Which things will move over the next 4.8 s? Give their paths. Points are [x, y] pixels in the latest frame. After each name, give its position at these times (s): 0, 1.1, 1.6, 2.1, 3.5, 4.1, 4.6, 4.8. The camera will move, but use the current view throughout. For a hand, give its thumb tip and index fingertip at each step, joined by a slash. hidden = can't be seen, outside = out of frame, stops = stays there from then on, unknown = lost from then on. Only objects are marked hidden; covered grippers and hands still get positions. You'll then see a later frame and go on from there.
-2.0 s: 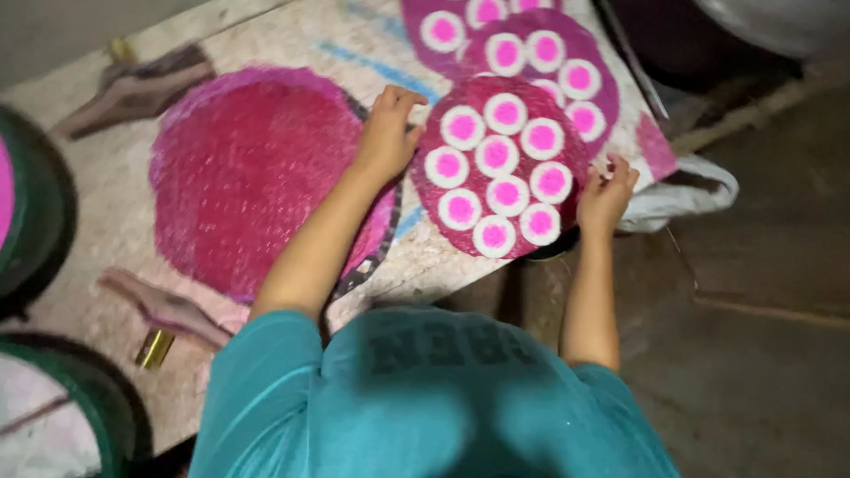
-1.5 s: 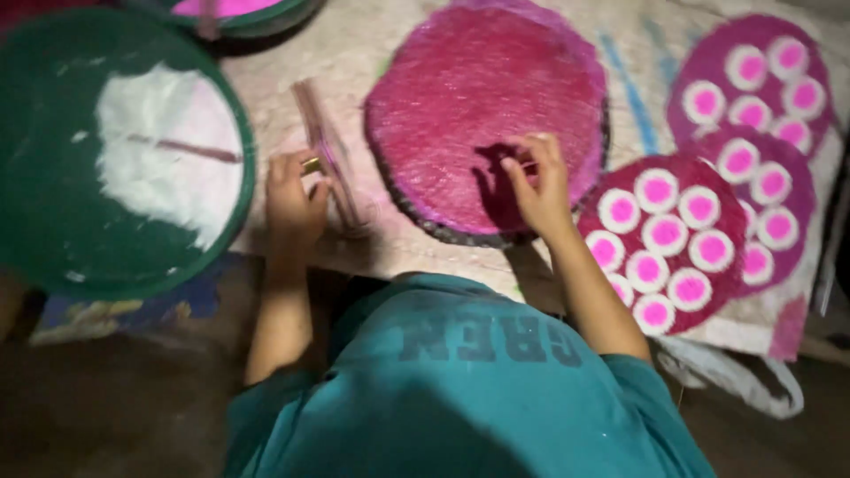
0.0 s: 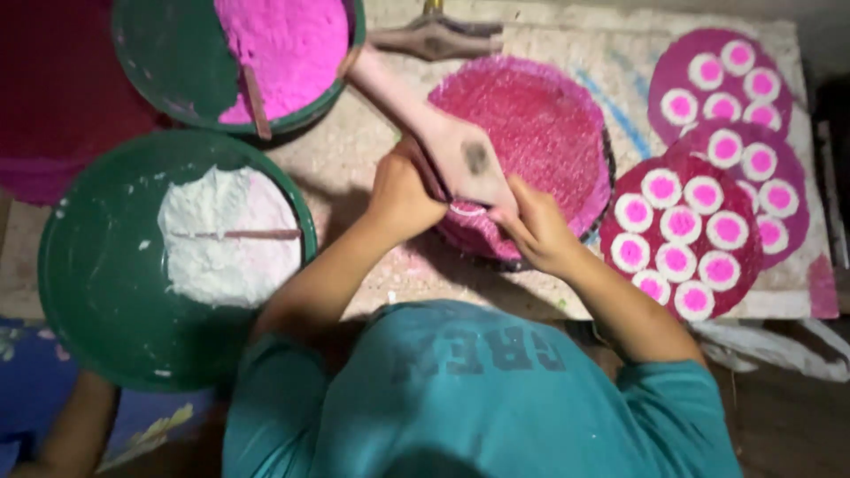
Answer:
wooden dough press with brass nozzle: [458, 159] [383, 133] [163, 41] [156, 48] [249, 53] [234, 62] [253, 63] [305, 72]
wooden spatula with pink dough: [255, 98] [255, 98] [269, 91] outside [414, 46] [399, 88] [417, 76] [359, 77]
left hand: [469, 174]/[463, 150] [382, 169]/[398, 170] [200, 65]/[208, 62] [192, 95]/[203, 97] [283, 95]/[285, 91] [257, 63]/[230, 24] [290, 70]/[279, 50] [337, 82]/[324, 60]
right hand: [486, 215]/[490, 197] [449, 22]/outside [261, 70]/[283, 69] [358, 14]/outside [437, 62]/[419, 32] [402, 95]/[380, 71] [423, 79]/[385, 53] [375, 108]/[320, 46]

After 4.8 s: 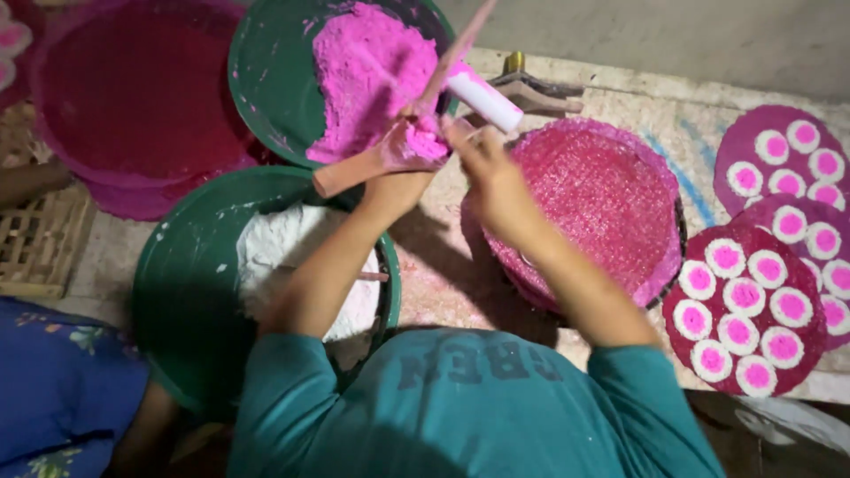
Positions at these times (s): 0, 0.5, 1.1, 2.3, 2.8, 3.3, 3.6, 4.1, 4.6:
wooden dough press with brass nozzle: [414, 138] [394, 112] [392, 117] [496, 204] [570, 295] [660, 284] [632, 265] [604, 255] [595, 243]
wooden spatula with pink dough: [458, 143] [469, 174] [480, 183] [393, 116] [393, 116] hidden hidden hidden hidden
left hand: [437, 146]/[427, 124] [406, 115]/[386, 70] [399, 111]/[360, 46] [484, 245]/[496, 219] [583, 325]/[590, 290] [533, 189]/[611, 172] [519, 182]/[553, 194] [495, 189]/[522, 199] [488, 172]/[517, 183]
right hand: [482, 182]/[447, 124] [487, 198]/[476, 163] [493, 199]/[478, 176] [620, 117]/[561, 56] [599, 322]/[598, 296] [714, 310]/[653, 334] [683, 278]/[660, 322] [643, 269]/[644, 307] [625, 263]/[630, 283]

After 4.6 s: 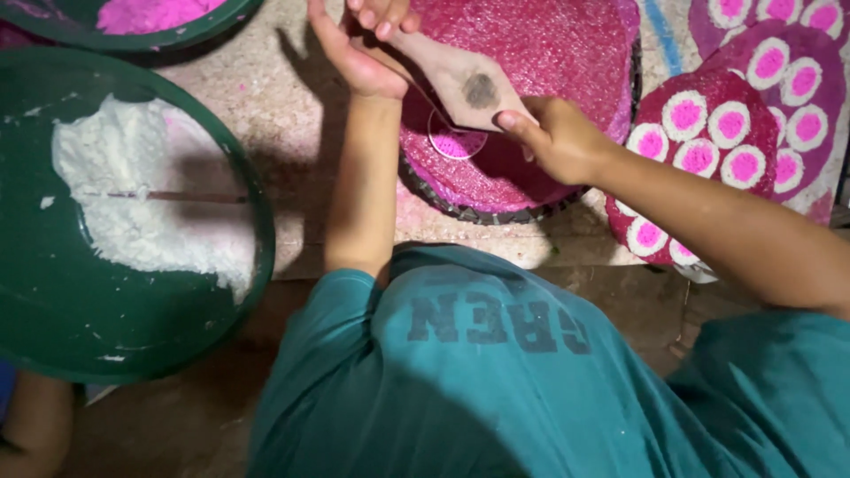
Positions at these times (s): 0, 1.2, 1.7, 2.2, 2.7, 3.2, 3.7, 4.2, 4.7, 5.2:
wooden dough press with brass nozzle: [467, 90] [657, 96] [651, 102] [528, 96] [441, 56] [440, 54] [449, 70] [575, 35] [642, 70] [474, 293]
thin white ring mold: [457, 133] [434, 54] [438, 71] [428, 100] [428, 100] [428, 100] [428, 100] [428, 99] [458, 42] outside
left hand: outside/[356, 10] [435, 82]/outside [409, 114]/[422, 101] [405, 37]/outside outside outside outside/[362, 18] [426, 143]/[417, 51] [458, 91]/outside [513, 298]/[513, 277]
right hand: [501, 113]/[518, 137] [695, 149]/[624, 143] [683, 159]/[609, 142] [577, 119]/[534, 149] [477, 65]/[497, 115] [475, 64]/[502, 89] [484, 80]/[507, 114] [616, 73]/[578, 119] [660, 125]/[606, 140] [535, 297]/[585, 232]

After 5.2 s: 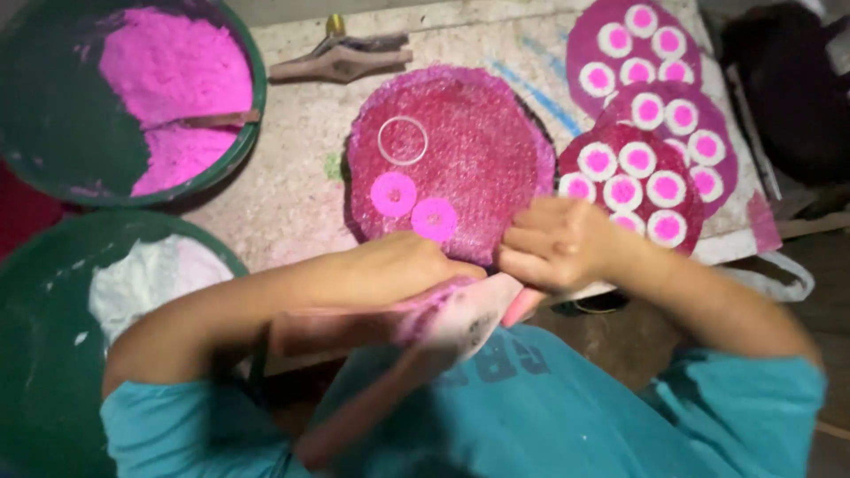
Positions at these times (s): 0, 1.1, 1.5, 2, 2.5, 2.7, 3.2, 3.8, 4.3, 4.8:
wooden dough press with brass nozzle: [445, 325] [122, 146] [18, 135] [22, 133] [32, 108] [168, 121] [210, 117] [326, 88] [379, 123] [340, 136]
wooden spatula with pink dough: [210, 121] [158, 101] [148, 97] [120, 68] [150, 63] [169, 72] [310, 123] [389, 129] [380, 112] [376, 120]
left hand: [469, 318]/[470, 305] [164, 169]/[186, 167] [54, 132]/[81, 138] [67, 137]/[75, 129] [57, 104]/[24, 90] [188, 116]/[154, 87] [248, 123]/[227, 96] [343, 99]/[283, 42] [377, 148]/[351, 73] [364, 149]/[343, 101]
right hand: [499, 323]/[519, 262] [219, 58]/outside [184, 98]/[174, 91] [142, 83]/[136, 82] [209, 66]/[178, 56] [246, 58]/[218, 44] [401, 139]/[373, 117] [421, 161]/[411, 129] [406, 121]/[399, 108] [404, 134]/[397, 128]

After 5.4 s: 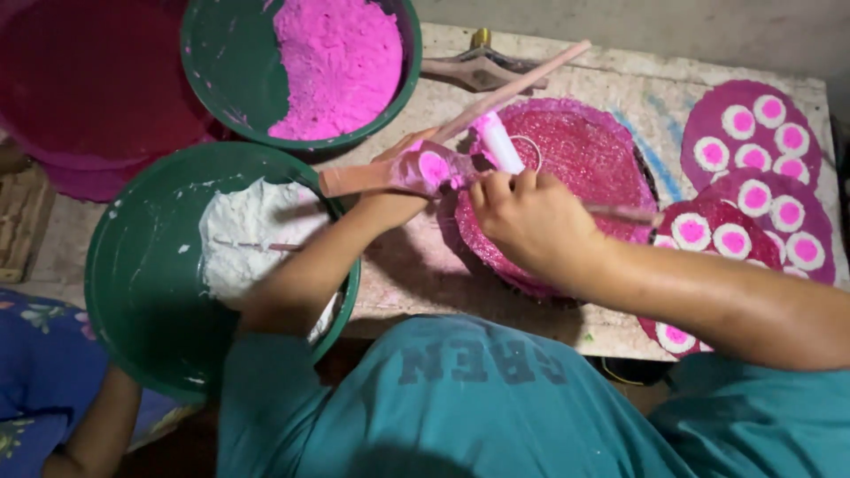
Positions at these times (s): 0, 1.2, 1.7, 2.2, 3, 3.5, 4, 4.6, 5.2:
wooden dough press with brass nozzle: [432, 162] [395, 114] [317, 112] [309, 108] [525, 280] [655, 270] [672, 276] [579, 269] [533, 216]
wooden spatula with pink dough: [511, 194] [441, 147] [388, 134] [386, 132] stops
round stack of red mesh mats: [554, 199] [554, 199] [554, 199] [554, 199] [554, 199] [545, 203] [556, 219] stops
left hand: [445, 170]/[443, 137] [398, 128]/[362, 51] [319, 122]/[291, 82] [329, 155]/[338, 153] [537, 312]/[546, 278] [493, 151]/[485, 135] [488, 252]/[475, 212] [506, 206]/[538, 172] [427, 146]/[454, 157]
right hand: [500, 201]/[499, 184] [462, 171]/[450, 144] [429, 166]/[392, 126] [400, 29]/outside [542, 296]/[555, 249] [623, 338]/[616, 293] [640, 333]/[638, 287] [633, 313]/[568, 311] [570, 234]/[584, 280]

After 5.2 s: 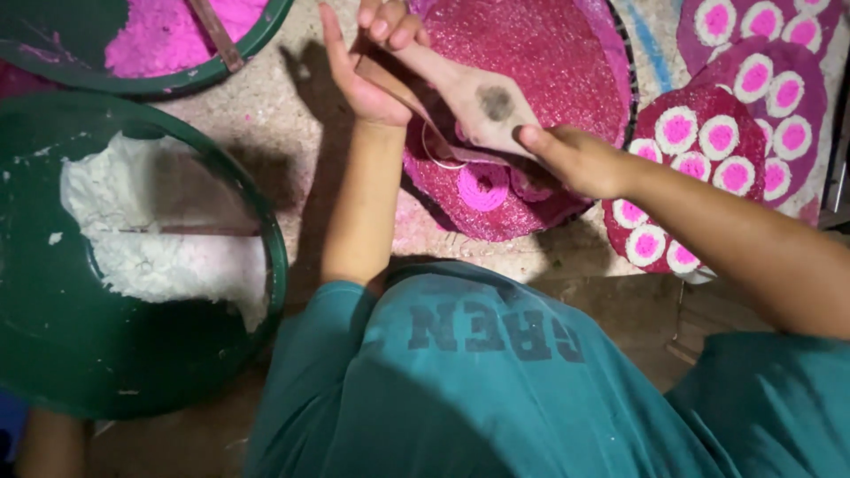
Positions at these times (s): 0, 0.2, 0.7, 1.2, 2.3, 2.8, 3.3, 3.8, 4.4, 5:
wooden dough press with brass nozzle: [478, 109] [482, 117] [472, 93] [501, 82] [616, 114] [506, 80] [460, 37] [469, 11] [521, 35] [653, 86]
thin white ring mold: [448, 143] [448, 143] [448, 143] [448, 143] [453, 67] [450, 63] [450, 63] [450, 63] [450, 63] [477, 36]
left hand: [319, 12]/[362, 29] [333, 18]/[376, 38] outside/[365, 7] outside/[402, 7] [454, 110]/[444, 20] outside outside outside outside [477, 81]/outside
right hand: [526, 130]/[542, 180] [526, 136]/[532, 190] [504, 126]/[507, 130] [535, 115]/[550, 140] [638, 170]/[582, 143] [554, 112]/[530, 148] [498, 55]/[514, 102] [503, 33]/[515, 49] [562, 51]/[562, 83] [678, 134]/[617, 145]

